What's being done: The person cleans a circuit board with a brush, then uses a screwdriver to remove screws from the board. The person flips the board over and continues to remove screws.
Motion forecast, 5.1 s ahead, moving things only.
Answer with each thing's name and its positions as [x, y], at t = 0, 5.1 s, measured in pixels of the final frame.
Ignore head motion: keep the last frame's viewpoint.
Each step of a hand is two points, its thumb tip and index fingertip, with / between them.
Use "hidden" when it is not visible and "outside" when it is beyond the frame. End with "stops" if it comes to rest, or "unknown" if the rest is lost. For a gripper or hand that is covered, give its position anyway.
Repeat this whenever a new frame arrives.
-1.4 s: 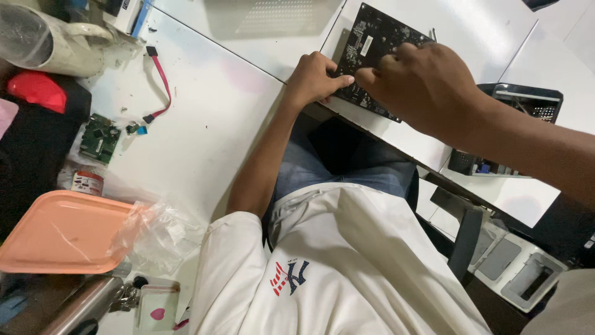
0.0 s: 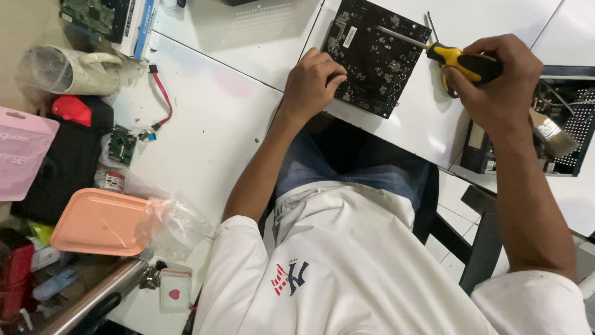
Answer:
black circuit board: [374, 56] [375, 80]
long yellow and black screwdriver: [439, 52] [424, 43]
left hand: [345, 76]/[344, 74] [395, 66]/[403, 33]
right hand: [448, 66]/[471, 53] [442, 48]/[412, 40]

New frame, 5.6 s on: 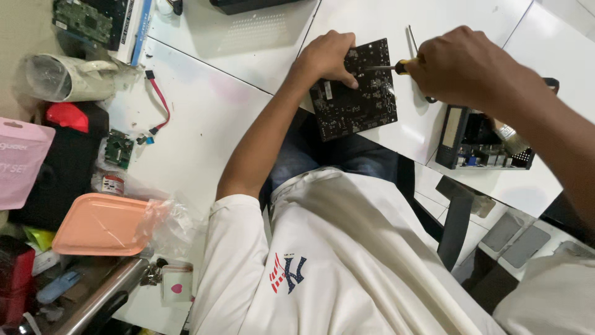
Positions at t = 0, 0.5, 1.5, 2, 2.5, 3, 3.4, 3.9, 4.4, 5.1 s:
black circuit board: [353, 90] [358, 64] [359, 62] [372, 58] [367, 50] [366, 50] [368, 48] [361, 60] [362, 59] [349, 68]
long yellow and black screwdriver: [403, 67] [405, 93] [405, 98] [405, 94] [408, 82] [407, 82] [420, 86] [410, 94] [417, 89] [438, 60]
left hand: [356, 89]/[348, 57] [356, 65]/[341, 43] [348, 55]/[345, 32] [360, 36]/[363, 31] [357, 27]/[359, 17] [357, 30]/[358, 19] [363, 32]/[365, 23] [362, 40]/[362, 32] [364, 40]/[360, 38] [346, 39]/[333, 23]
right hand: [408, 62]/[434, 86] [414, 107]/[414, 95] [414, 114]/[413, 96] [414, 108]/[413, 92] [415, 96]/[413, 79] [416, 95]/[413, 78] [432, 93]/[442, 115] [423, 102]/[416, 97] [420, 97]/[425, 85] [439, 78]/[450, 57]

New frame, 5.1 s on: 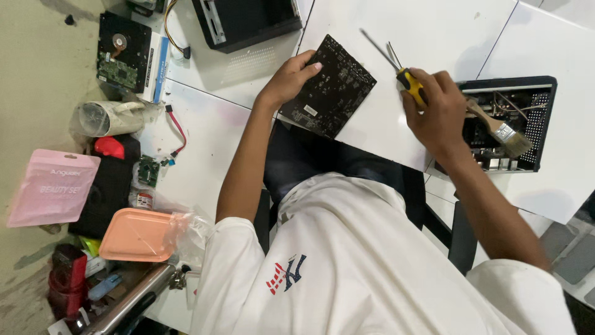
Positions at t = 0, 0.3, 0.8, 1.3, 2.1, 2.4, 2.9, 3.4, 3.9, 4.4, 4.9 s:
long yellow and black screwdriver: [403, 74] [384, 96] [385, 89] stops
short yellow and black screwdriver: [402, 71] [402, 71] [399, 81] [371, 53] [353, 51] [351, 48] [353, 48] [348, 45] [339, 46] [333, 55] [336, 49]
left hand: [320, 64]/[312, 50] [324, 69]/[325, 57] [330, 59]/[332, 49] [335, 76]/[323, 52] [336, 80]/[331, 57] [337, 80]/[331, 56] [337, 80]/[331, 56] [338, 78]/[331, 55] [339, 82]/[322, 47] [344, 77]/[337, 48] [348, 61]/[328, 63]
right hand: [406, 90]/[412, 71] [392, 112]/[397, 90] [404, 95]/[409, 81] [381, 59]/[386, 48] [356, 55]/[356, 43] [359, 53]/[356, 41] [355, 52]/[358, 40] [348, 37]/[377, 44] [353, 38]/[344, 40] [344, 60]/[335, 62] [333, 54]/[338, 38]

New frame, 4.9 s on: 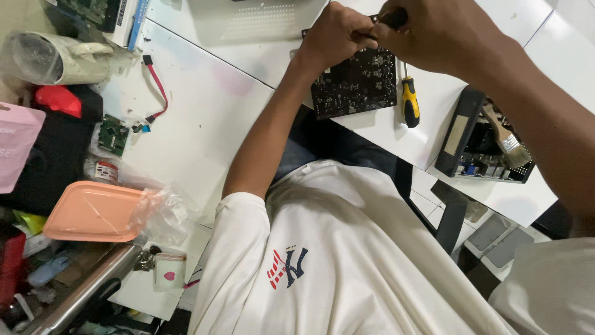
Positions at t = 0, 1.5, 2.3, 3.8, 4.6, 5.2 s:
black circuit board: [351, 68] [358, 83] [364, 102] [370, 108] [362, 94] [357, 91]
short yellow and black screwdriver: [380, 27] [381, 27] [382, 27] [377, 37] [416, 46] [394, 94]
left hand: [377, 42]/[357, 40] [381, 42]/[369, 39] [376, 40]/[364, 38] [377, 46]/[364, 40] [356, 40]/[349, 37] [282, 31]/[280, 18]
right hand: [377, 33]/[386, 14] [378, 14]/[402, 24] [377, 21]/[390, 16] [371, 57]/outside [421, 43]/[429, 31] [404, 94]/[418, 81]

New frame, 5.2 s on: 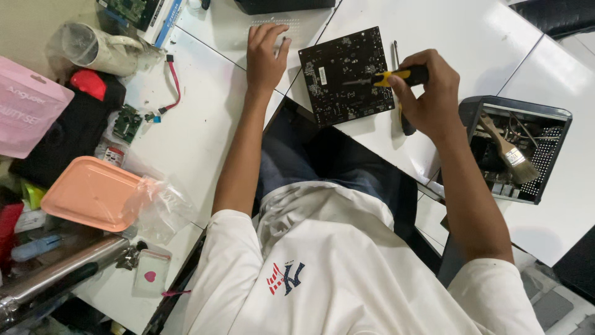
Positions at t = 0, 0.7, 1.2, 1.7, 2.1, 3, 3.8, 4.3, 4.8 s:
black circuit board: [346, 76] [340, 78] [338, 81] [338, 82] [338, 80] [337, 74] [334, 86] [332, 81] [337, 78]
short yellow and black screwdriver: [381, 79] [351, 89] [347, 84] [342, 87] [342, 101] [358, 95] [354, 99] [346, 93] [355, 93]
left hand: [287, 38]/[286, 27] [340, 105]/[345, 99] [341, 102]/[344, 98] [340, 102]/[344, 100] [340, 101]/[338, 106] [326, 115]/[326, 109] [331, 114]/[315, 128] [347, 105]/[352, 90] [355, 109]/[358, 90]
right hand: [390, 77]/[405, 67] [344, 86]/[359, 74] [335, 80]/[351, 68] [333, 93]/[339, 73] [334, 98]/[342, 97] [358, 96]/[363, 87] [353, 101]/[355, 90] [362, 93]/[343, 93] [347, 93]/[350, 90]

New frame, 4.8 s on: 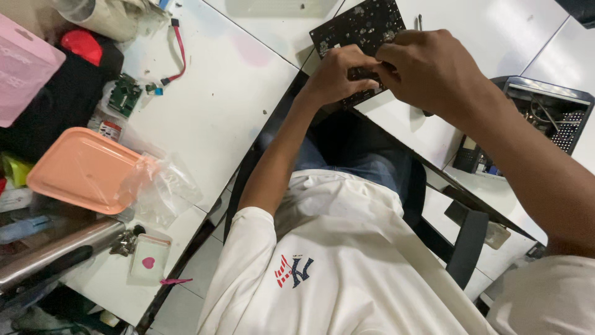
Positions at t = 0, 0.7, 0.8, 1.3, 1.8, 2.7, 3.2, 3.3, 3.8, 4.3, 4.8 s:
short yellow and black screwdriver: [385, 65] [378, 63] [380, 68] [378, 65] [411, 51] [416, 57] [411, 48] [411, 48] [408, 52] [416, 47] [408, 53]
left hand: [376, 87]/[382, 65] [379, 84]/[361, 75] [379, 86]/[374, 72] [375, 76]/[366, 75] [355, 82]/[370, 61] [365, 79]/[369, 66] [362, 79]/[371, 66] [365, 78]/[371, 66] [362, 77]/[371, 68] [294, 23]/[293, 7] [356, 59]/[349, 30]
right hand: [376, 64]/[379, 61] [368, 58]/[391, 60] [374, 73]/[371, 64] [363, 77]/[366, 33] [413, 34]/[413, 38] [422, 40]/[418, 45] [406, 47]/[409, 39] [406, 50]/[409, 41] [408, 50]/[407, 42] [413, 49]/[422, 38] [419, 52]/[419, 52]

